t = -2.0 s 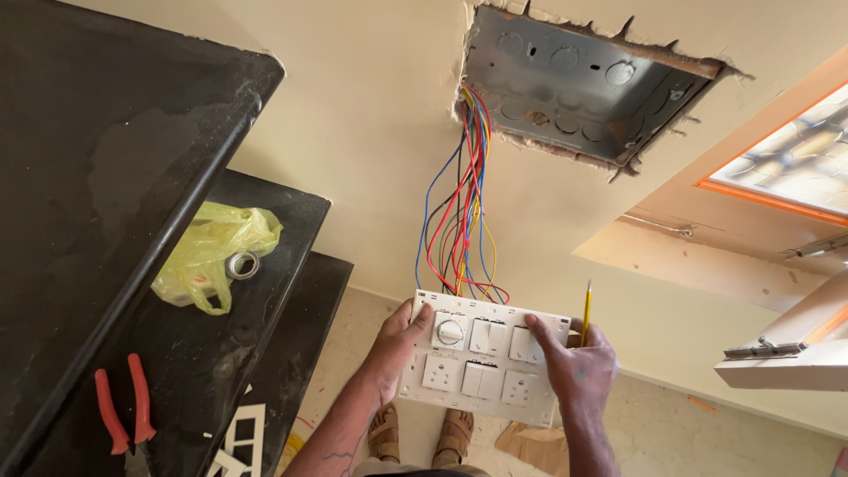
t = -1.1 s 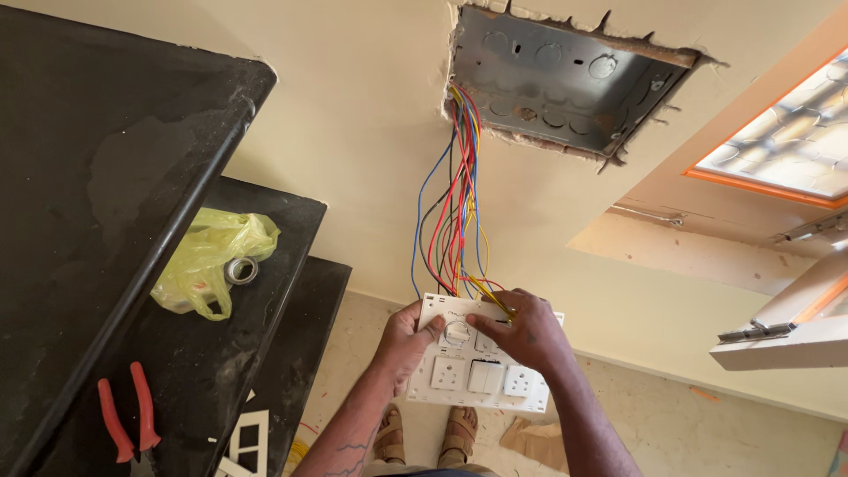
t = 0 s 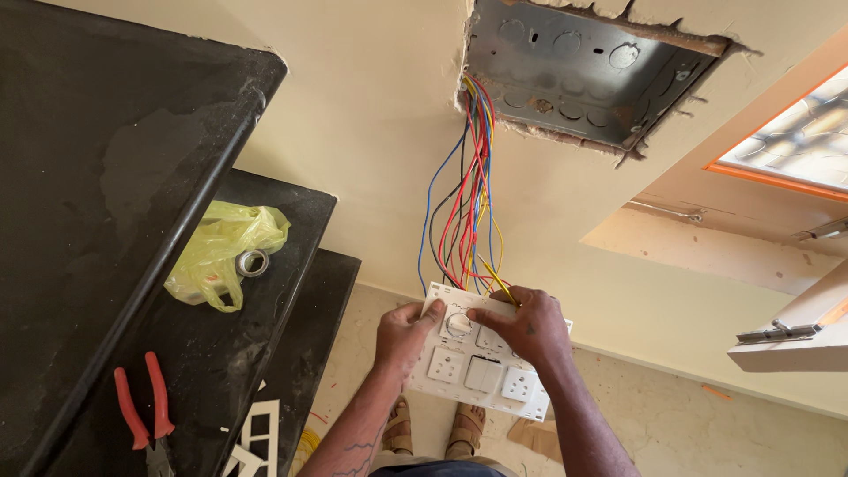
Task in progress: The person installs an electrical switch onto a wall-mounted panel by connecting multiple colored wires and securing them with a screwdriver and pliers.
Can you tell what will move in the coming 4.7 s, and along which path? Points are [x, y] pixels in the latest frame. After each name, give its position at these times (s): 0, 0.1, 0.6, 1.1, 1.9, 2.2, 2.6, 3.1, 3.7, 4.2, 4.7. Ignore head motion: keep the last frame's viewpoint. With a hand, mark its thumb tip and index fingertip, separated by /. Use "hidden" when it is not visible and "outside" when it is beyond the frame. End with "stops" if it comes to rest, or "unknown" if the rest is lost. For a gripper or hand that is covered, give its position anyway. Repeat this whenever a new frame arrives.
white switch panel: [485, 354] [481, 354] [475, 358] [476, 354] [468, 343] [480, 346] [484, 352] [481, 350] [472, 364] [474, 364] [465, 345]
yellow screwdriver: [501, 284] [501, 284] [504, 286] [489, 292] [486, 305] [492, 295] [476, 304] [474, 296] [483, 294] [479, 295] [510, 307]
left hand: [441, 303]/[442, 309] [439, 303]/[436, 314] [446, 309]/[436, 318] [442, 309]/[436, 319] [447, 343]/[431, 333] [448, 336]/[431, 338] [448, 336]/[429, 348] [444, 328]/[426, 338] [434, 339]/[417, 350] [436, 334]/[420, 344] [455, 353]/[438, 358]
right hand: [470, 316]/[495, 305] [468, 316]/[494, 304] [466, 319]/[494, 315] [462, 329]/[489, 301] [464, 355]/[494, 302] [459, 345]/[495, 293] [456, 352]/[479, 287] [453, 344]/[477, 287] [465, 327]/[482, 311] [457, 324]/[484, 313] [475, 318]/[498, 314]

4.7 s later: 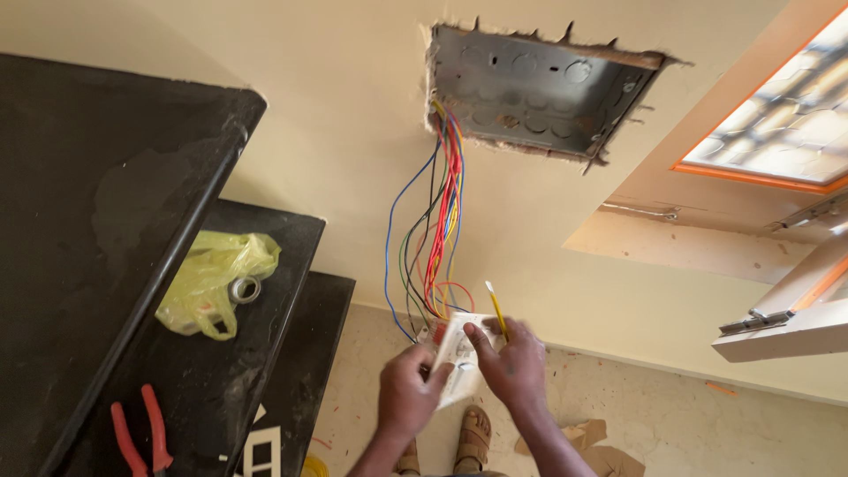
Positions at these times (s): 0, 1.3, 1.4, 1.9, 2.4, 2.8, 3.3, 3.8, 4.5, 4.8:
white switch panel: [458, 358] [448, 350] [448, 350] [445, 345] [449, 348] [446, 346] [451, 324] [435, 310] stops
yellow screwdriver: [500, 317] [505, 385] [501, 389] [457, 404] [483, 392] [480, 399] [474, 384] [501, 351] [235, 334] [252, 329]
left hand: [449, 366]/[433, 373] [452, 372]/[445, 360] [455, 368]/[444, 351] [454, 366]/[443, 356] [437, 349]/[439, 345] [419, 344]/[415, 338] [435, 328]/[439, 319] [413, 322]/[422, 309] [432, 307]/[428, 305] [419, 310]/[420, 303]
right hand: [465, 330]/[489, 325] [470, 377]/[482, 381] [462, 386]/[475, 387] [432, 396]/[433, 397] [461, 356]/[466, 366] [457, 361]/[464, 372] [459, 334]/[465, 341] [479, 361]/[485, 342] [266, 334]/[245, 330] [179, 441]/[139, 451]

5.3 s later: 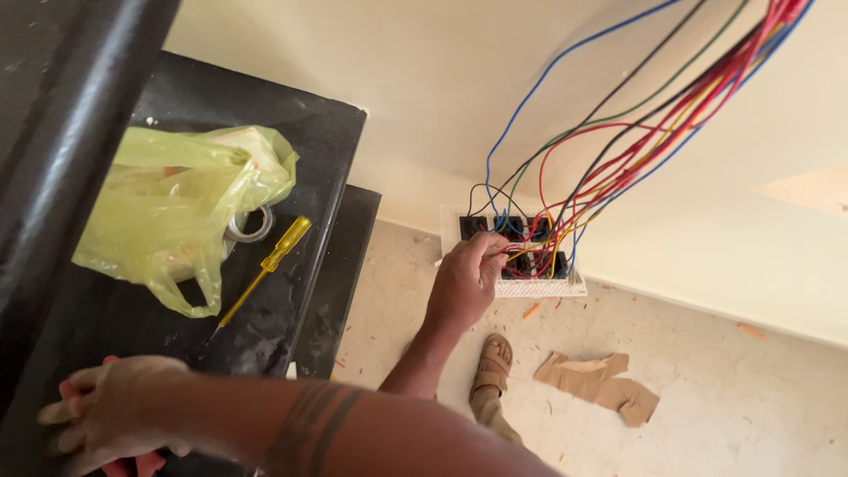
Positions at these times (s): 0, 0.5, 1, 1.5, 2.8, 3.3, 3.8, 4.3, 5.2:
red-handled pliers: [126, 457] [350, 408] [523, 371] [514, 348] [516, 316] [520, 323] [524, 320] [562, 373] [528, 313]
left hand: [505, 253]/[503, 241] [490, 245]/[479, 243] [489, 268]/[486, 264] [497, 289]/[511, 279] [511, 278]/[503, 273] [512, 281]/[511, 274] [505, 285]/[508, 282] [502, 283]/[510, 279] [498, 287]/[509, 279]
right hand: [164, 444]/outside [166, 462]/[116, 437] [498, 392]/[486, 381] [507, 369]/[491, 355] [504, 335]/[502, 316] [508, 340]/[493, 326] [511, 336]/[510, 320] [522, 388]/[527, 348] [516, 327]/[516, 320]

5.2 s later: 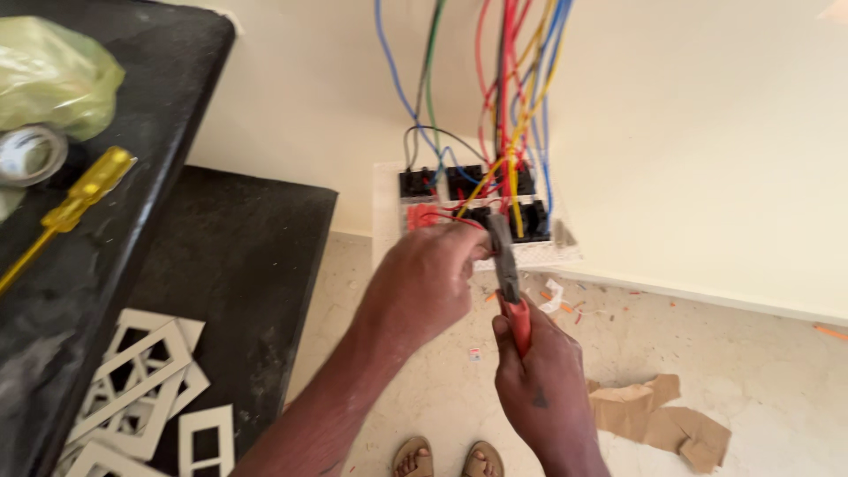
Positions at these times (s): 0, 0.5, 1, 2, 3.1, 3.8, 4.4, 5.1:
white switch panel: [473, 212] [475, 210] [476, 213] [472, 216] [444, 191] [464, 202] [462, 189] [463, 191]
yellow screwdriver: [53, 225] [53, 225] [53, 225] [53, 225] [53, 225] [17, 254] [541, 131] [477, 154]
red-handled pliers: [513, 294] [520, 281] [515, 283] [531, 284] [35, 273] [11, 348] stops
left hand: [463, 259]/[478, 246] [478, 251]/[488, 238] [488, 250]/[476, 261] [485, 245]/[444, 268] [453, 220]/[447, 214] [449, 184]/[458, 184] [451, 188]/[461, 184] [445, 187]/[452, 187]
right hand: [501, 319]/[503, 311] [509, 302]/[523, 318] [501, 302]/[495, 317] [511, 300]/[493, 307] [51, 303]/[23, 270] [90, 230]/[63, 224] [574, 75]/[604, 60] [482, 138]/[515, 118]

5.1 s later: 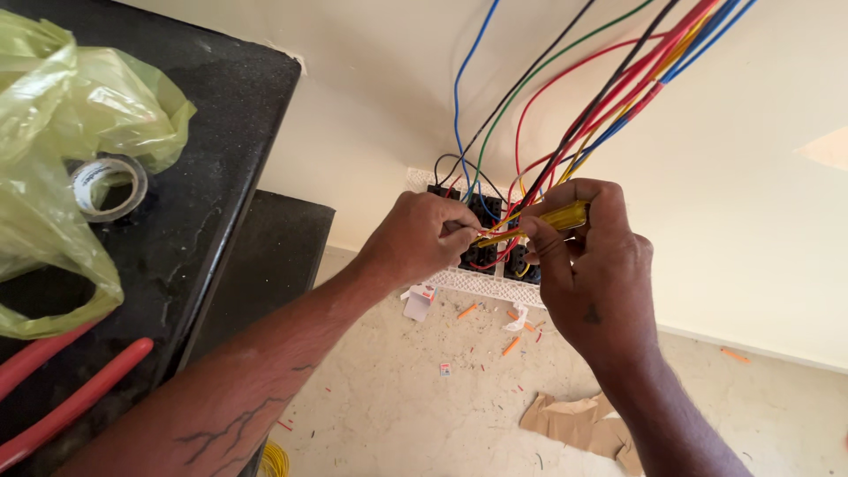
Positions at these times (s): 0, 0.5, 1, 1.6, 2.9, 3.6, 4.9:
white switch panel: [484, 238] [482, 235] [481, 238] [486, 241] [505, 246] [498, 243] [498, 246]
yellow screwdriver: [527, 228] [511, 220] [501, 223] [490, 220] [505, 238] [504, 237] [502, 227]
left hand: [469, 234]/[473, 233] [471, 236]/[478, 230] [466, 233]/[469, 230] [465, 235]/[471, 232] [458, 283]/[461, 272] [448, 274]/[456, 256] [452, 271]/[460, 245]
right hand: [530, 213]/[558, 200] [509, 206]/[530, 196] [507, 228]/[508, 218] [501, 225]/[488, 217] [529, 233]/[531, 209] [511, 248]/[510, 227] [535, 223]/[526, 215]

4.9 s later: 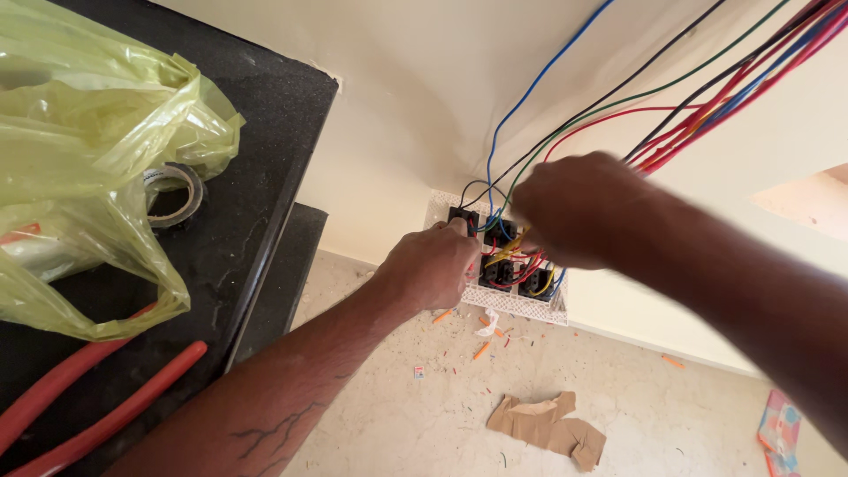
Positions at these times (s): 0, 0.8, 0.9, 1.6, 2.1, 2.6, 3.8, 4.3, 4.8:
yellow screwdriver: [511, 246] [494, 260] [497, 260] [559, 310] [553, 300] [507, 306] [534, 306] [503, 311] [524, 299]
left hand: [453, 282]/[461, 258] [468, 281]/[471, 267] [474, 280]/[471, 270] [477, 264]/[485, 267] [475, 287]/[481, 281] [474, 280]/[483, 282] [483, 282]/[482, 280] stops
right hand: [540, 245]/[531, 237] [526, 269]/[509, 265] [522, 268]/[516, 267] [537, 283]/[528, 281] [523, 282]/[516, 289] [481, 302]/[498, 281] [507, 292]/[499, 297] [509, 293]/[509, 282] [492, 302]/[515, 278]

